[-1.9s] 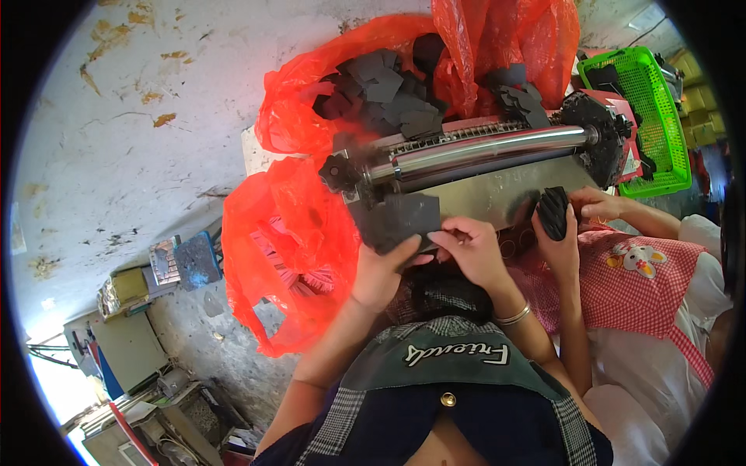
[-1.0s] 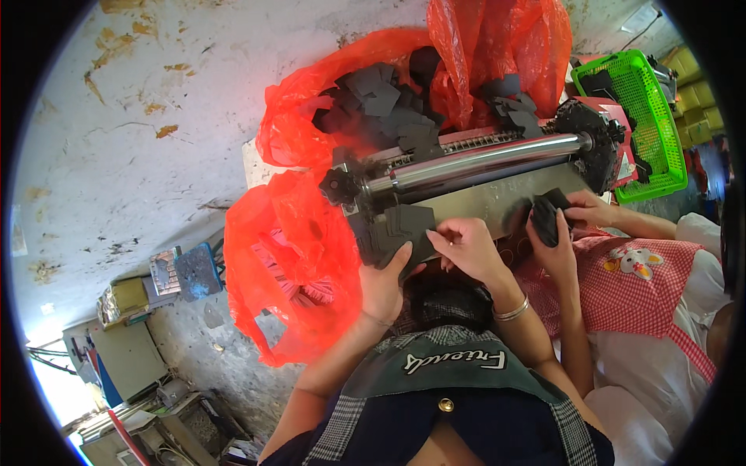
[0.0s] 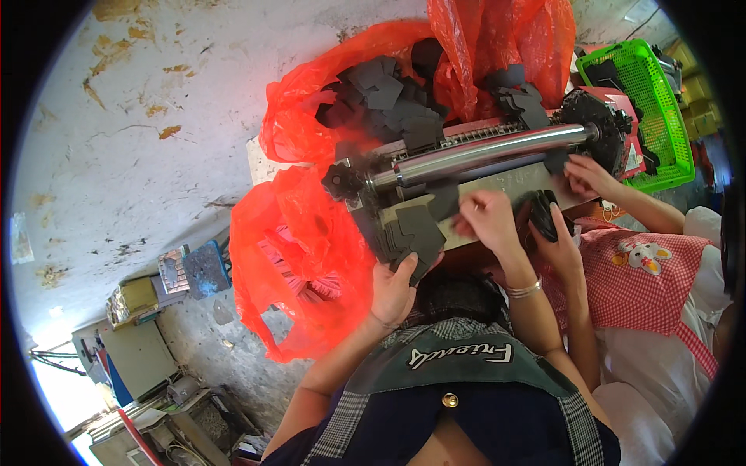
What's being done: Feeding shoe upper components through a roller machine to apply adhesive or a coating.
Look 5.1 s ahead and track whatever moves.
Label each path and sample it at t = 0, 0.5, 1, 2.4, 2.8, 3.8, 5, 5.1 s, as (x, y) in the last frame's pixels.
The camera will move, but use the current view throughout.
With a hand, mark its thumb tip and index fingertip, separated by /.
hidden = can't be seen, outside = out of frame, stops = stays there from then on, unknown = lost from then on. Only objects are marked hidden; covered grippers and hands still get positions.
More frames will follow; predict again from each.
stack of black shoe pieces: (411, 240) (408, 235) (415, 237) (406, 253) (406, 240) (420, 241) (411, 224) (407, 217)
left hand: (416, 255)/(419, 240) (417, 244)/(415, 232) (429, 249)/(426, 236) (420, 266)/(425, 250) (430, 255)/(424, 242) (423, 254)/(429, 245) (428, 243)/(429, 231) (424, 232)/(422, 220)
right hand: (454, 210)/(455, 221) (437, 235)/(442, 247) (437, 228)/(449, 243) (441, 197)/(439, 192) (435, 245)/(443, 244) (449, 124)/(454, 129) (417, 71)/(418, 76) (433, 150)/(440, 163)

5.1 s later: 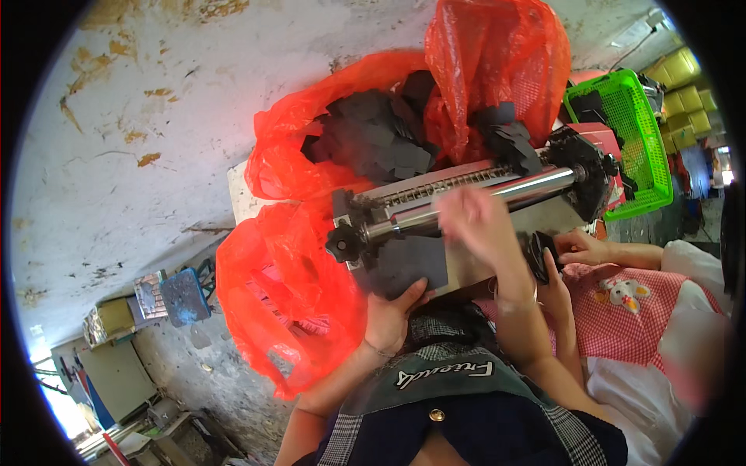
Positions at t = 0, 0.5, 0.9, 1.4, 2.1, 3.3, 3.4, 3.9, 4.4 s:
stack of black shoe pieces: (406, 266) (408, 283) (412, 288) (407, 281) (412, 289) (404, 288) (404, 296) (410, 294) (410, 288)
left hand: (422, 281)/(420, 268) (415, 298)/(419, 287) (419, 298)/(424, 284) (408, 292)/(410, 280) (411, 295)/(424, 283) (409, 285)/(404, 275) (422, 296)/(419, 283) (430, 303)/(425, 284) (430, 298)/(424, 286)
right hand: (437, 204)/(442, 215) (453, 257)/(459, 265) (445, 265)/(450, 275) (435, 281)/(443, 290) (437, 275)/(440, 281) (436, 288)/(443, 297) (454, 245)/(457, 257) (450, 244)/(454, 260) (435, 283)/(442, 290)

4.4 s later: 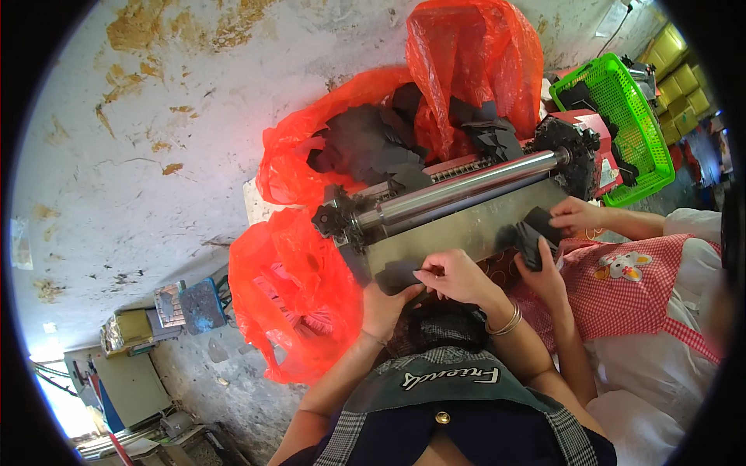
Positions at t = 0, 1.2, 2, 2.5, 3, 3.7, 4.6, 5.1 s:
stack of black shoe pieces: hidden hidden (413, 281) (402, 271) (401, 276) (407, 282) (408, 266) (405, 245)
left hand: (418, 285)/(413, 275) (400, 311)/(390, 296) (420, 295)/(418, 273) (407, 287)/(403, 268) (400, 291)/(394, 270) (410, 296)/(409, 279) (414, 283)/(413, 269) (411, 262)/(405, 247)
right hand: (420, 268)/(429, 277) (397, 305)/(397, 279) (442, 280)/(443, 274) (435, 268)/(431, 272) (438, 274)/(436, 282) (375, 180)/(397, 166) (407, 114)/(406, 104) (434, 235)/(442, 242)

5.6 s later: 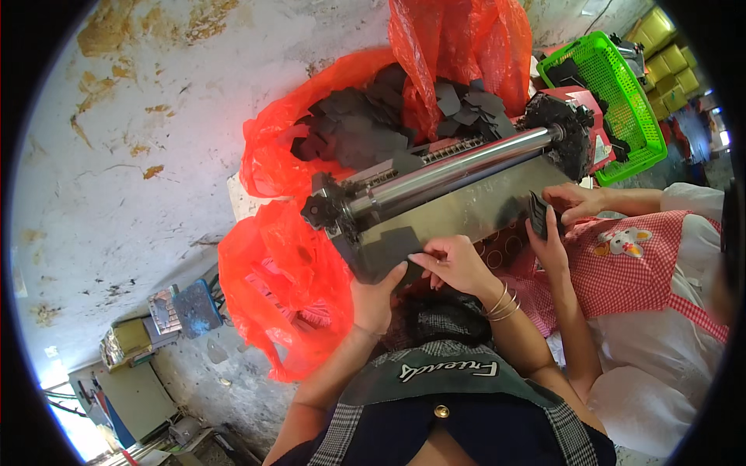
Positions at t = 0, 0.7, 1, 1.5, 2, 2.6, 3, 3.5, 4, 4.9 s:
left hand: (401, 267)/(391, 252) (401, 265)/(396, 253) (404, 267)/(400, 253) (412, 268)/(406, 251) (402, 260)/(408, 246) (392, 263)/(391, 249) (393, 262)/(392, 248) stops
right hand: (417, 259)/(425, 268) (424, 225)/(429, 236) (426, 236)/(435, 248) (414, 253)/(417, 250) (419, 243)/(420, 244) (426, 213)/(427, 219) (428, 222)/(432, 232) (419, 244)/(423, 254) (422, 231)/(429, 244) (414, 239)/(427, 249)

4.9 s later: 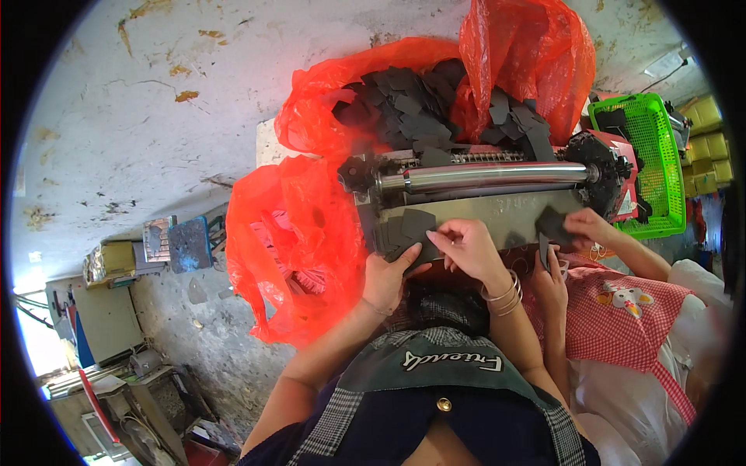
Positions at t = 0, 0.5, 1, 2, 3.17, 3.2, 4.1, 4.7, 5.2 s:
stack of black shoe pieces: (407, 236) (405, 241) (405, 245) (398, 245) (426, 240) (426, 239) hidden hidden hidden
left hand: (413, 247)/(415, 235) (416, 249)/(417, 239) (424, 253)/(426, 247) (410, 247)/(417, 243) (409, 254)/(417, 253) (408, 254)/(417, 253) (407, 264)/(418, 263) (335, 261)/(310, 231) (246, 268)/(244, 262)
right hand: (434, 231)/(443, 244) (440, 225)/(444, 236) (450, 212)/(453, 223) (451, 213)/(452, 225) (444, 237)/(443, 245) (445, 236)/(444, 243) (416, 133)/(449, 116) (439, 75)/(453, 62) (448, 78)/(445, 75)

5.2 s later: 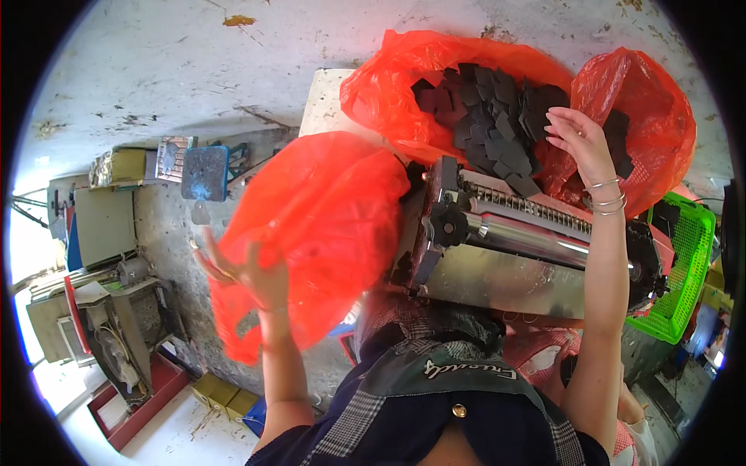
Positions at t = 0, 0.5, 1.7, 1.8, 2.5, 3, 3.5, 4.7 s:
red plastic bag: (309, 236) (229, 270) (318, 220) stops
banded bundle of black shoe pieces: hidden hidden (407, 259) (424, 294) (426, 368) (431, 371) (440, 387) (429, 330)
left hand: (265, 249)/(264, 243) (230, 334)/(223, 309) (407, 311)/(410, 228) (412, 347)/(432, 254) (403, 400)/(446, 355) (426, 389)/(447, 356) (423, 407)/(451, 379) (436, 354)/(437, 329)
right hand: (557, 121)/(551, 112) (433, 145)/(420, 118) (450, 369)/(483, 289) (479, 355)/(533, 290) (449, 389)/(456, 391) (436, 401)/(449, 390) (464, 380)/(462, 381) (480, 296)/(494, 290)

